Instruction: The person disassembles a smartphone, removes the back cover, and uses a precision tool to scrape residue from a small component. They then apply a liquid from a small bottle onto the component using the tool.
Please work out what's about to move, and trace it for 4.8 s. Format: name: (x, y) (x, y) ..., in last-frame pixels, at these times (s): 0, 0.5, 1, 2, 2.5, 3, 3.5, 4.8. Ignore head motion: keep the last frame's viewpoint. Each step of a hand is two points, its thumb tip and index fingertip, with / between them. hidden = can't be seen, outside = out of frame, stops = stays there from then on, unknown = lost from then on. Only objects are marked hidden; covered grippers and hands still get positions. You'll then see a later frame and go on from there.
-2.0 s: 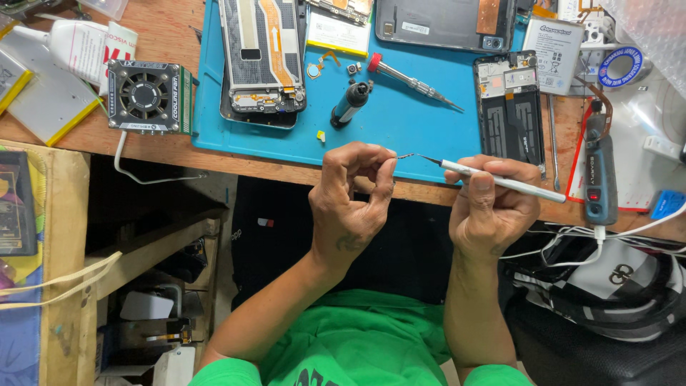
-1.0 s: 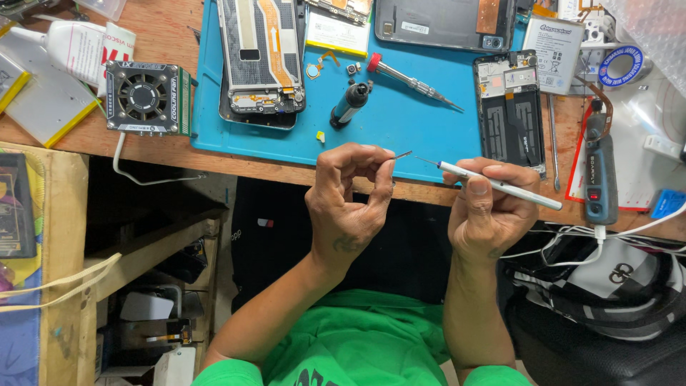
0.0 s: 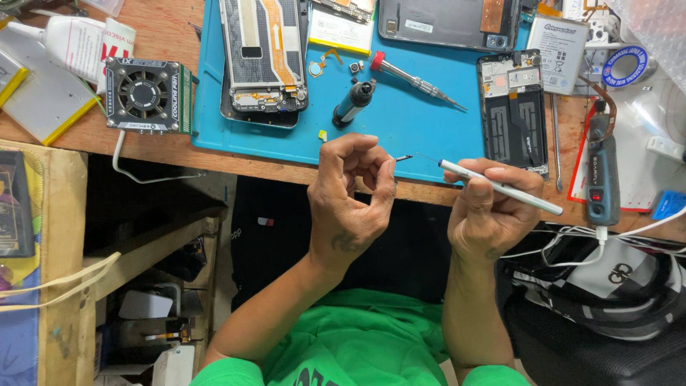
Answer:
silver precision craft knife: (492, 183) (491, 186) (463, 169) (470, 167) (491, 176) (479, 205) (477, 201) (478, 199)
small thin dark phone component: (402, 159) (403, 158) (410, 168) (419, 174) (405, 161) stops
left hand: (392, 164)/(370, 139) (392, 165)/(371, 139) (397, 169)/(376, 140) (406, 179)/(403, 166) (397, 166)/(388, 160) stops
right hand: (478, 185)/(493, 173) (479, 194)/(494, 177) (428, 181)/(456, 166) (434, 182)/(466, 166) (477, 193)/(493, 160) (477, 219)/(481, 192) (476, 211)/(478, 189) (478, 212)/(476, 187)

